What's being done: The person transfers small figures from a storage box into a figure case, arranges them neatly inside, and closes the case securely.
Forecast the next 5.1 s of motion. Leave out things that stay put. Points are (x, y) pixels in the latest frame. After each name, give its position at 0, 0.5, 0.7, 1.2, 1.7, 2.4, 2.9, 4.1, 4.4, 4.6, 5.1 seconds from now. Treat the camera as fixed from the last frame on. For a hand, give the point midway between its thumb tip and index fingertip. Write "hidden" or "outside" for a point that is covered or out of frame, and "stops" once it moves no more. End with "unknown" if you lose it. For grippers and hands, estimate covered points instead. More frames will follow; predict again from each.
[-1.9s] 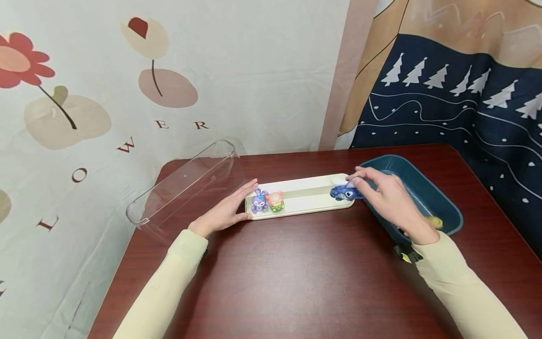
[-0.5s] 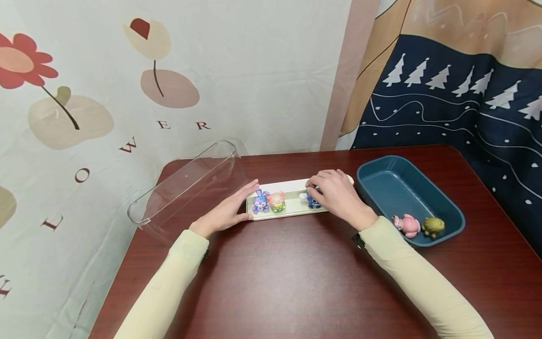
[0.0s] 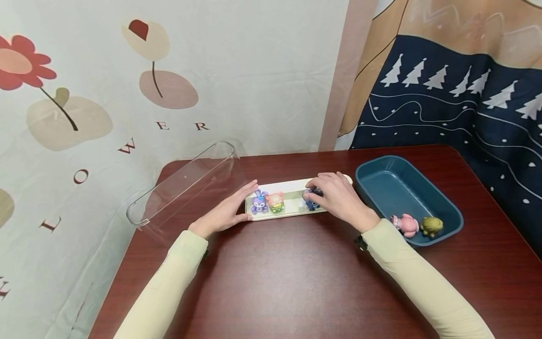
blue Stitch figure: (312, 201) (313, 198) (313, 199) (313, 199) (306, 198) (299, 199) stops
right hand: (298, 194) (303, 194) (307, 196) (307, 200) (298, 199) (292, 199) (292, 200) (355, 183) (378, 185) (388, 190) (396, 208)

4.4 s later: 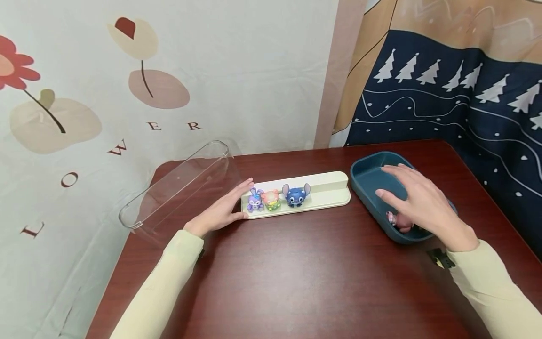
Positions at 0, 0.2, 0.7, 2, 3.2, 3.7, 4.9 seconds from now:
pink figure with green-and-white cap: (401, 222) (401, 222) (401, 222) (401, 220) (402, 205) (386, 200) (341, 197)
right hand: (372, 181) (382, 187) (391, 204) (390, 220) (390, 208) (376, 201) (333, 199)

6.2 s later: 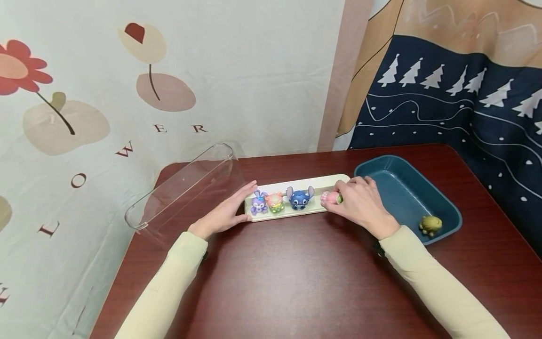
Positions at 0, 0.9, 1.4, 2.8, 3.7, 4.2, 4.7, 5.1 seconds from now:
right hand: (324, 197) (323, 192) (324, 192) (320, 195) (322, 194) (348, 186) (377, 187) (401, 187)

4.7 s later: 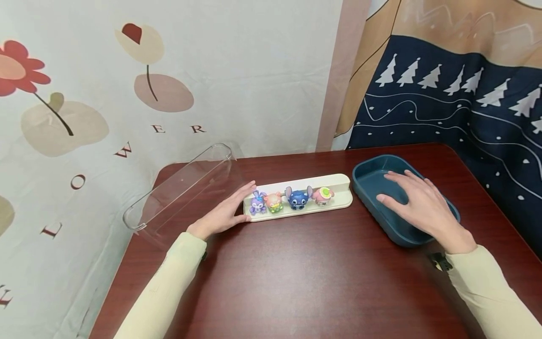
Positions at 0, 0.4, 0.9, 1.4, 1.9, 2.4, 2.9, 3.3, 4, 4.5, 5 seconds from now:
olive green figure: (429, 224) (429, 224) (429, 224) (427, 224) (427, 222) (428, 222) (430, 214) (425, 206) (398, 195) (377, 192) (354, 190)
right hand: (376, 187) (399, 187) (411, 200) (411, 213) (414, 219) (417, 223) (420, 213) (415, 206) (394, 191) (374, 185) (351, 183)

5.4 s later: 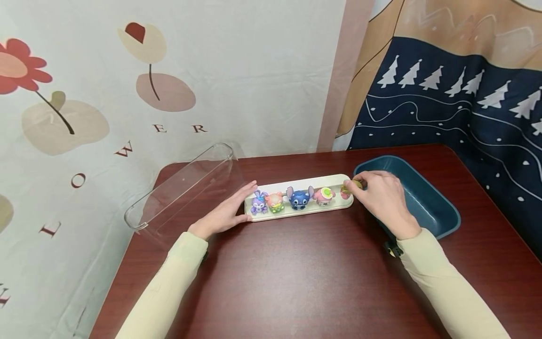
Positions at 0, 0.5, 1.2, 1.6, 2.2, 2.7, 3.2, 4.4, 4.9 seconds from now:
right hand: (344, 182) (341, 184) (336, 187) (335, 186) (351, 178) (362, 185) (368, 188) (335, 192) (330, 192)

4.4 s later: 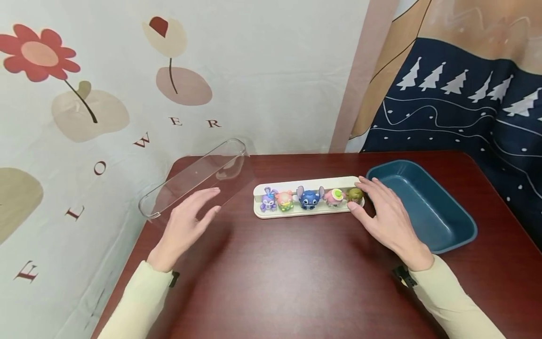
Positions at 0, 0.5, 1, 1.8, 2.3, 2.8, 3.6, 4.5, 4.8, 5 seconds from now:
clear plastic case lid: (197, 186) (197, 186) (197, 186) (199, 187) (199, 172) (215, 158) (253, 156) (282, 164) (292, 164) (296, 165)
left hand: (211, 201) (166, 199) (145, 201) (154, 205) (151, 196) (165, 183) (193, 175) (219, 172) (230, 171) (236, 170)
right hand: (346, 195) (341, 193) (340, 193) (339, 190) (340, 186) (330, 168) (326, 150) (337, 152) (347, 153) (352, 155)

